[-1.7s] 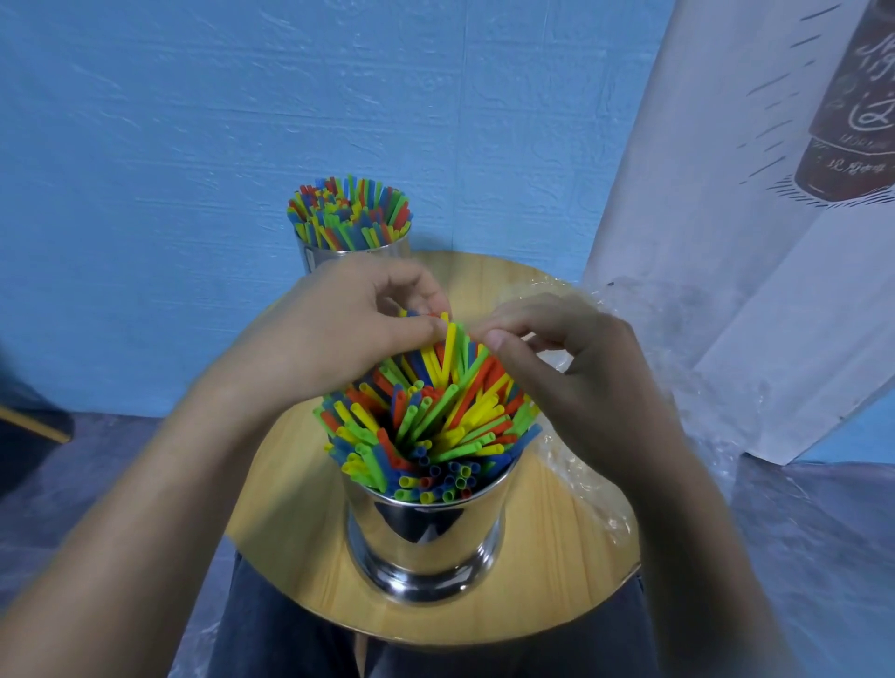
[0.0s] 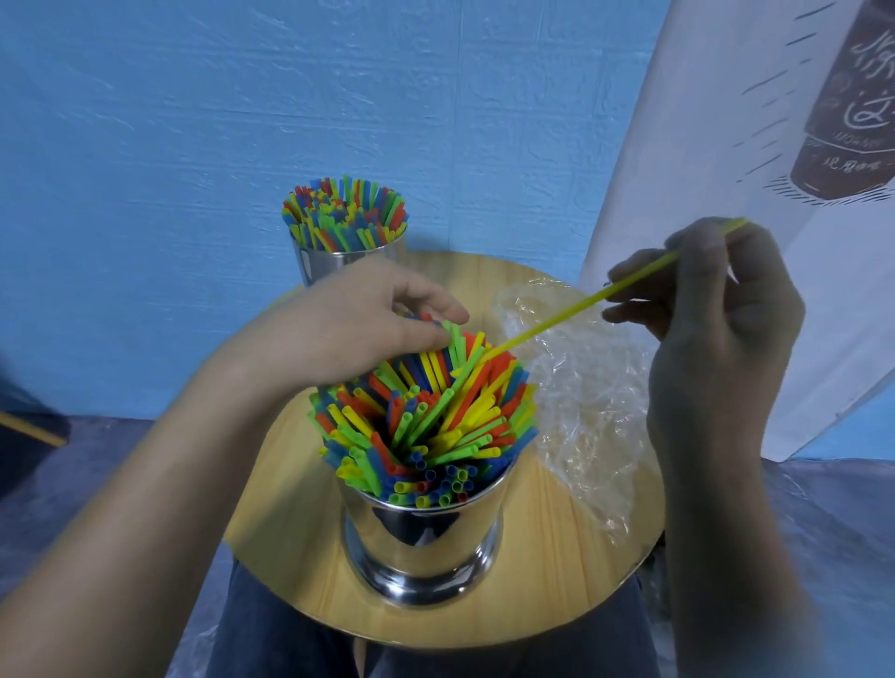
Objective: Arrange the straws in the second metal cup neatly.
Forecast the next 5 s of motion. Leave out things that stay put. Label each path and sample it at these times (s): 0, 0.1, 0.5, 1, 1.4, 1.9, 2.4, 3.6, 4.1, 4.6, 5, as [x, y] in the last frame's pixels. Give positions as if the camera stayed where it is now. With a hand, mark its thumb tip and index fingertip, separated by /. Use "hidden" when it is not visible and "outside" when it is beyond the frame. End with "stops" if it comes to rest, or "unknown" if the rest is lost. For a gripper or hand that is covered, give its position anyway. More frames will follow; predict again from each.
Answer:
yellow straw: hidden [579, 307] [495, 350] hidden hidden hidden hidden hidden hidden hidden hidden
pair of green straws: [457, 347] [458, 349] [456, 326] [388, 252] [411, 258] [559, 248] [547, 329] hidden hidden hidden hidden
blue and red straw pair: hidden hidden hidden hidden hidden hidden hidden [405, 250] [476, 257] [640, 272] [514, 347]
left hand: [451, 335]/[471, 318] [457, 336]/[473, 323] [461, 291]/[470, 285] [305, 144]/[314, 141] [295, 190]/[306, 187] [404, 273]/[411, 275] [462, 337]/[463, 336] [302, 142]/[322, 149] [338, 219]/[353, 226] [448, 351]/[461, 332] [453, 341]/[450, 339]

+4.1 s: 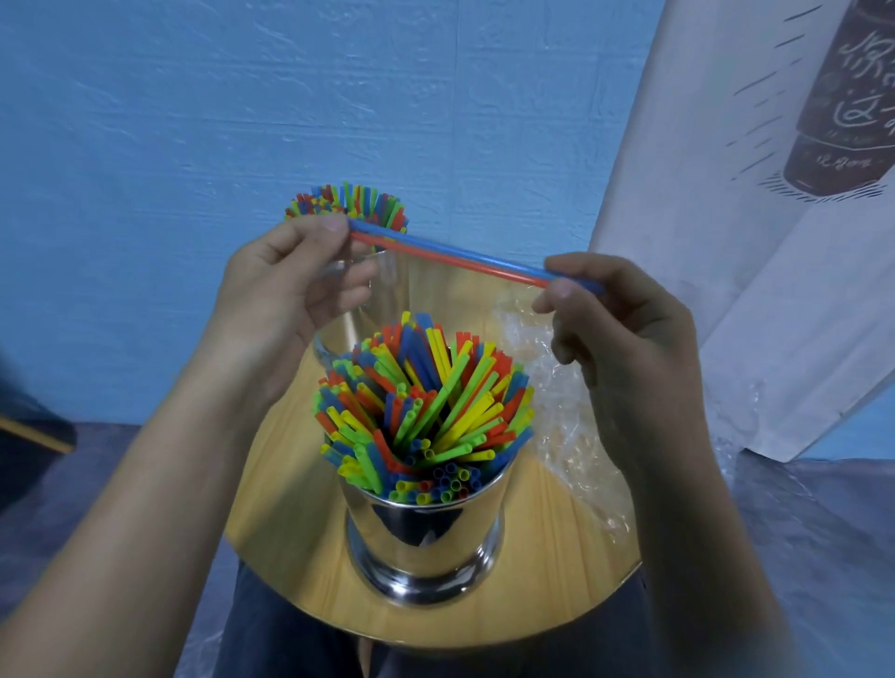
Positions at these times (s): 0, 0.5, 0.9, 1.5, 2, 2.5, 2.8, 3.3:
blue and red straw pair: [473, 260] [633, 273] [511, 347] [503, 355] hidden hidden hidden hidden
yellow straw: hidden hidden hidden hidden [451, 329] [462, 317] [475, 311] [477, 315]
left hand: [339, 225]/[353, 232] [447, 353]/[460, 334] [452, 342]/[449, 341] [458, 331]/[442, 332] [453, 303]/[449, 301] [465, 296]/[459, 283] [463, 311]/[467, 283] [469, 310]/[471, 280]
right hand: [555, 288]/[549, 270] [721, 232]/[680, 253] [517, 307]/[527, 345] [497, 329]/[495, 348] [485, 325]/[471, 335] [473, 326]/[463, 339] [471, 327]/[469, 342] [466, 330]/[471, 344]

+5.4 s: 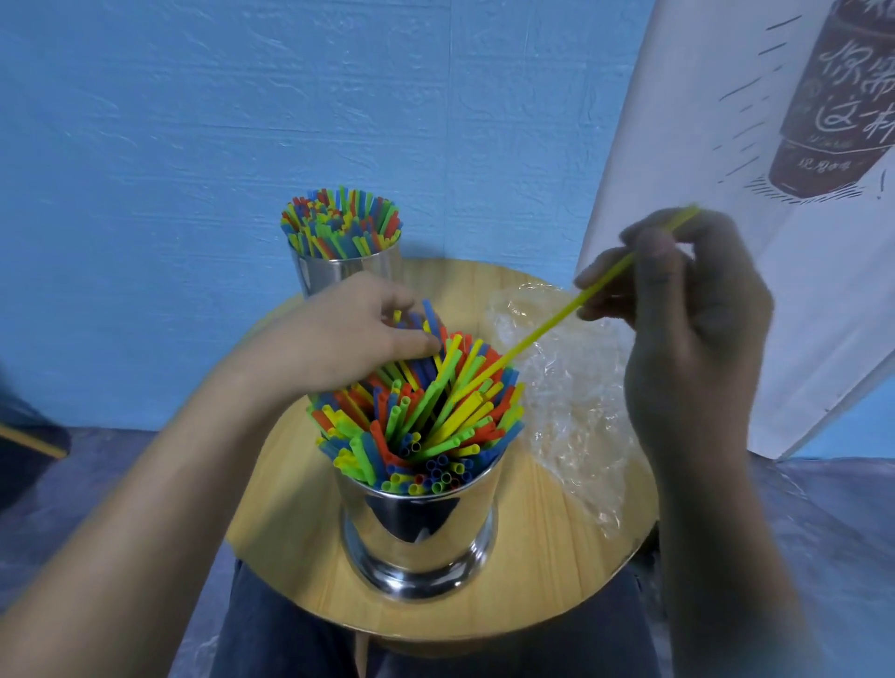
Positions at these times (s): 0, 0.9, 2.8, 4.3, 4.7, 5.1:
metal cup of colorful straws: [420, 484] [420, 484] [420, 484] [432, 504] [429, 514] [429, 514]
yellow straw: hidden [393, 267] [511, 318] hidden hidden hidden
left hand: [445, 341]/[439, 344] [358, 180]/[360, 192] [393, 304]/[423, 307] [465, 367]/[464, 336] [447, 354]/[447, 354] [469, 363]/[458, 353]
right hand: [653, 238]/[629, 250] [473, 333]/[458, 324] [577, 261]/[567, 224] [465, 352]/[445, 350] [470, 360]/[455, 356] [466, 361]/[450, 349]

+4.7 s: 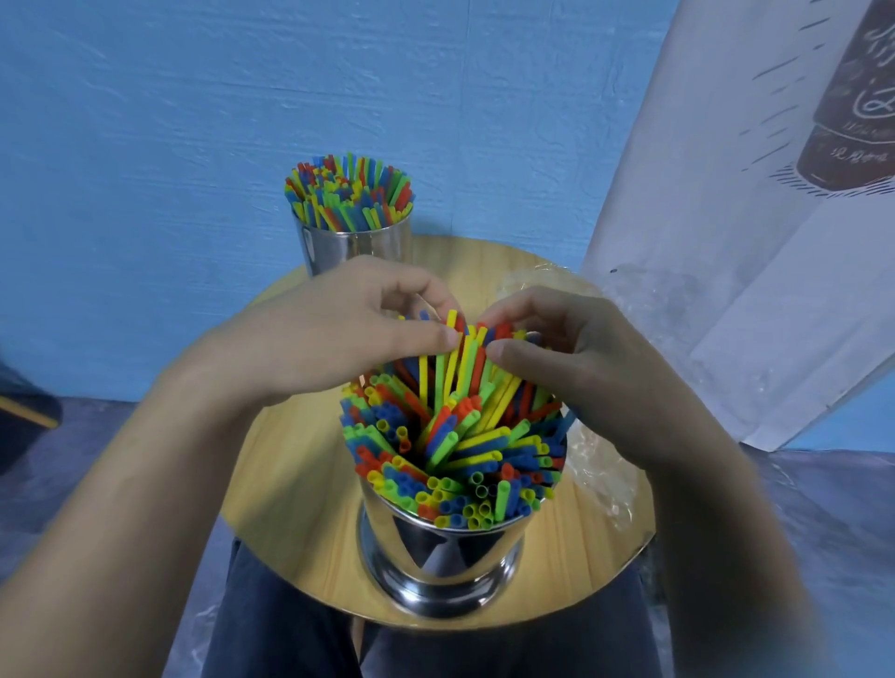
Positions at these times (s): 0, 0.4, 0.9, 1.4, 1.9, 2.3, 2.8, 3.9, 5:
red and yellow straw pair: hidden hidden hidden hidden [517, 339] [520, 334] [507, 333] [428, 249] [683, 284]
left hand: [469, 338]/[469, 338] [494, 349]/[482, 337] [489, 351]/[482, 346] [482, 362]/[487, 360] [517, 350]/[501, 361] [538, 340]/[501, 349] [515, 319]/[492, 329] [375, 168]/[385, 181] [507, 342]/[472, 319]
right hand: [494, 345]/[477, 340] [491, 346]/[473, 332] [488, 351]/[480, 335] [495, 349]/[493, 349] [507, 331]/[501, 320] [511, 327]/[506, 317] [519, 305]/[506, 292] [512, 320]/[494, 307] [751, 232]/[709, 263]

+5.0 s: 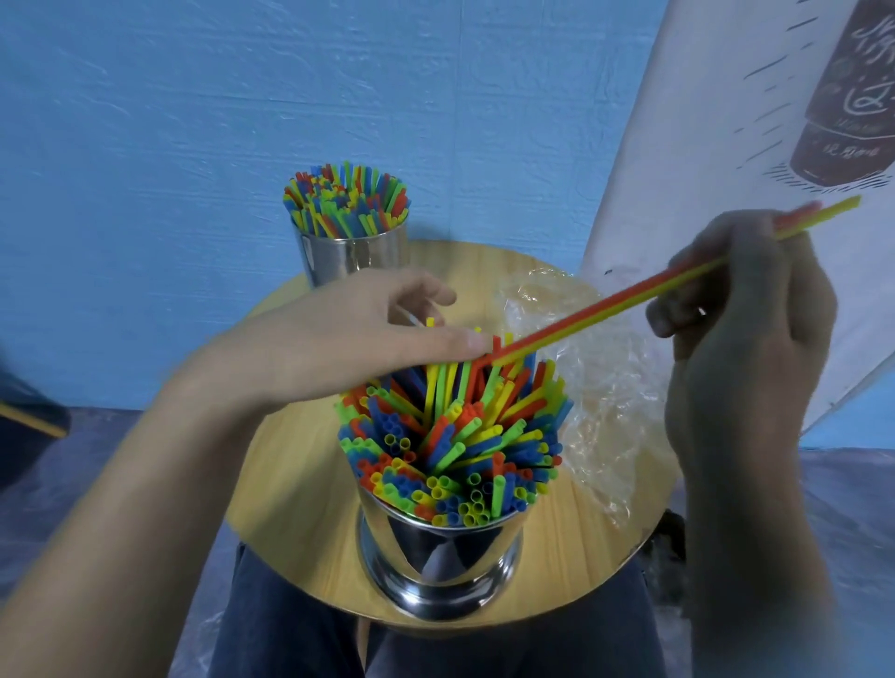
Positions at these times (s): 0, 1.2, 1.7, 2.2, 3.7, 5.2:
blue straw: hidden [414, 249] [571, 245] [548, 323] hidden hidden
left hand: [495, 341]/[464, 321] [325, 144]/[334, 143] [410, 270]/[413, 290] [427, 312]/[443, 328] [281, 167]/[295, 186] [462, 369]/[498, 351]
right hand: [730, 230]/[689, 261] [508, 322]/[500, 310] [664, 225]/[647, 221] [590, 253]/[573, 233] [524, 303]/[503, 289] [512, 338]/[494, 340]

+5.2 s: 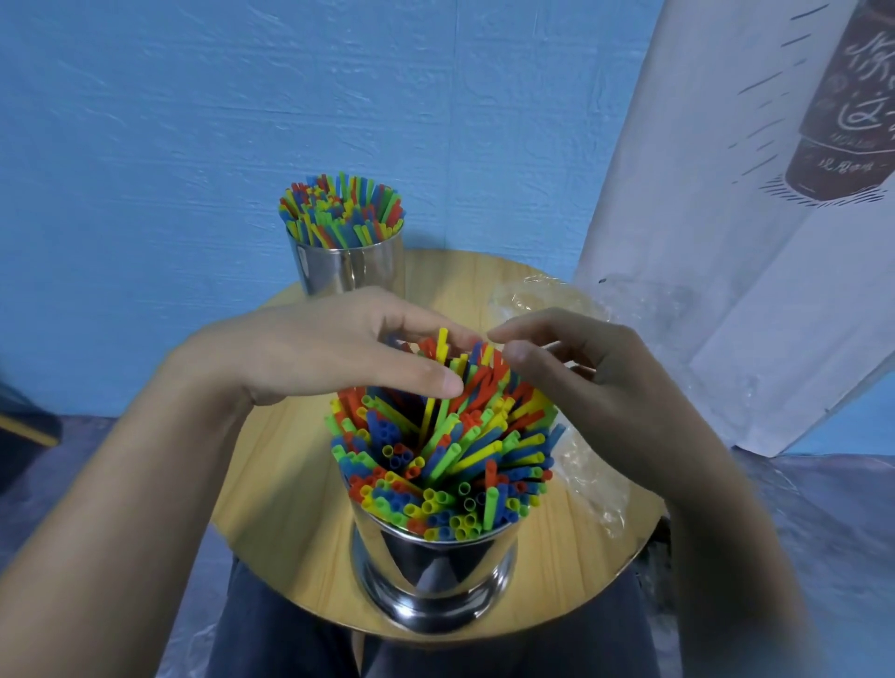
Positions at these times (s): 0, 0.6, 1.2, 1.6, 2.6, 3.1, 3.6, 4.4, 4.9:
red straw: hidden hidden hidden hidden [391, 241] [565, 241] [591, 302] hidden hidden
red straw: hidden hidden hidden hidden hidden hidden hidden [388, 255] [525, 259]
left hand: [455, 380]/[491, 361] [471, 379]/[457, 362] [482, 352]/[468, 351] [486, 355]/[473, 329] [325, 175]/[308, 143] [441, 279]/[445, 284] [474, 334]/[480, 342] [266, 141]/[280, 174] [383, 263]/[384, 286]
right hand: [505, 349]/[488, 351] [489, 351]/[468, 363] [475, 353]/[469, 369] [477, 339]/[475, 360] [492, 335]/[478, 330] [688, 225]/[660, 239] [657, 251]/[635, 245] [497, 335]/[485, 335] [625, 255]/[609, 242]

